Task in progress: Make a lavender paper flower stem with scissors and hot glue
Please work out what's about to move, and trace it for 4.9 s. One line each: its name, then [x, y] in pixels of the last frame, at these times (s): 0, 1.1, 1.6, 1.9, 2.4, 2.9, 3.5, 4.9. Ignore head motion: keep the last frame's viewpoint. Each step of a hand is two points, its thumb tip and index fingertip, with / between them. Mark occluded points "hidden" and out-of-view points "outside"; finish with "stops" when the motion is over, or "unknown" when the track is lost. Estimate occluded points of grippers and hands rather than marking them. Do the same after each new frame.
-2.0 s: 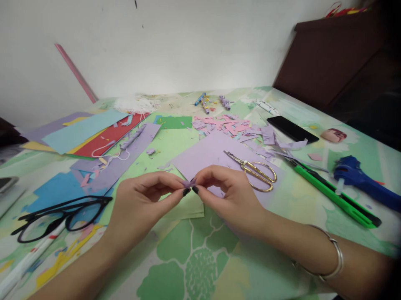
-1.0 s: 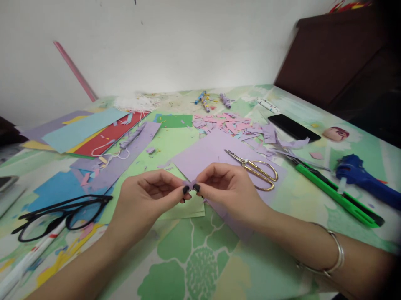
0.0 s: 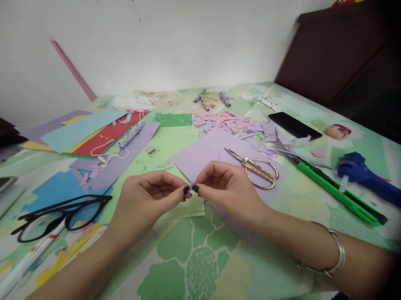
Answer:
left hand: [188, 188]/[188, 191] [187, 190]/[180, 185] [187, 191]/[181, 185] [189, 190]/[185, 185] [188, 187]/[183, 180] [189, 188]/[183, 181] [189, 187]/[182, 178] [188, 186]/[181, 184]

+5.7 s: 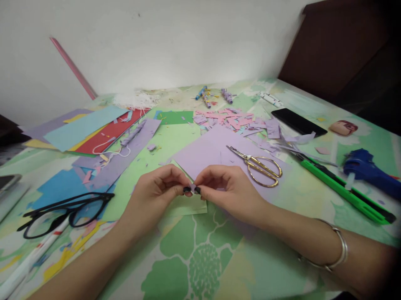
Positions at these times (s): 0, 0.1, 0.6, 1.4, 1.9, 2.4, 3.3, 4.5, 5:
left hand: [185, 188]/[190, 188] [186, 188]/[189, 187] [188, 187]/[186, 188] [197, 189]/[191, 184] [192, 184]/[189, 176] [194, 185]/[189, 177] [191, 186]/[189, 180] [193, 187]/[190, 179] [194, 187]/[186, 174]
right hand: [199, 191]/[194, 190] [198, 190]/[193, 190] [196, 191]/[194, 189] [200, 186]/[197, 186] [201, 184]/[200, 182] [198, 186]/[197, 185] [197, 188]/[196, 187] [201, 189]/[195, 185] [200, 181]/[198, 182]

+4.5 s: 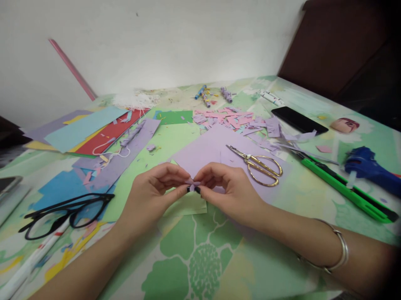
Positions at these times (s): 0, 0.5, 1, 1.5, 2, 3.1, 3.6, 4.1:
small rolled lavender paper piece: [192, 186] [194, 182] [194, 179] [193, 179] [194, 180] [193, 182] [192, 178] [195, 182]
left hand: [192, 187]/[189, 179] [194, 187]/[185, 174] [192, 186]/[186, 184] [191, 182]/[183, 181] [193, 184]/[188, 185] [195, 184]/[195, 186] [190, 180]/[189, 184] [194, 185]/[190, 190]
right hand: [200, 189]/[195, 185] [199, 181]/[197, 182] [200, 177]/[202, 178] [199, 178]/[201, 180] [196, 180]/[198, 182] [198, 186]/[196, 185] [230, 153]/[226, 152] unknown

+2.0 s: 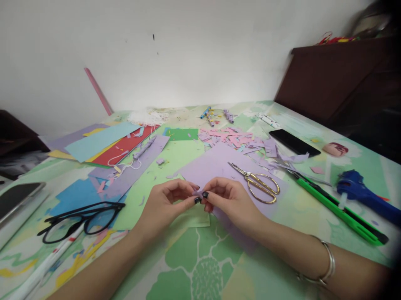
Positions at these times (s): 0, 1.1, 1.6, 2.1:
right hand: [202, 194]/[204, 196] [203, 199]/[202, 198] [232, 173]/[229, 171] unknown

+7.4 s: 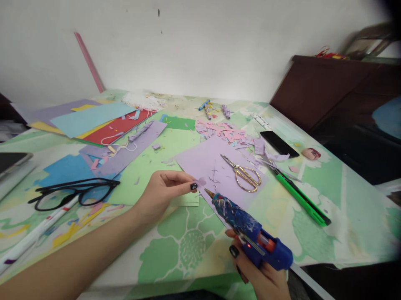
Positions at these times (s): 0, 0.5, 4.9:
small rolled lavender paper piece: [200, 182] [200, 180] [202, 163]
blue hot glue gun: hidden [268, 237] outside
left hand: [198, 185]/[197, 184] [197, 185]/[196, 181] [204, 165]/[205, 157]

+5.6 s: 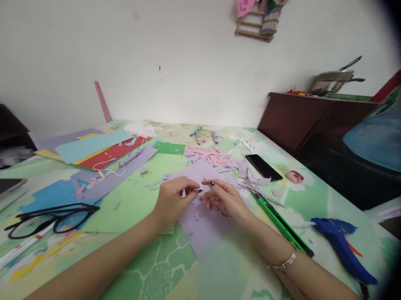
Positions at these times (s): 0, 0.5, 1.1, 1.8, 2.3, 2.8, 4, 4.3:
small rolled lavender paper piece: [199, 191] [193, 208] [197, 211] stops
left hand: [196, 189]/[201, 190] [190, 205]/[196, 206] [195, 206]/[200, 204] [198, 204]/[197, 204] [198, 203]/[194, 204] [198, 204]/[192, 205] [197, 207]/[192, 200] [196, 202]/[187, 196]
right hand: [210, 186]/[203, 185] [207, 193]/[205, 180] [201, 202]/[198, 199] [200, 201]/[201, 201] [199, 205]/[204, 202] [200, 206]/[206, 203] [203, 208]/[210, 201] [203, 204]/[204, 198]

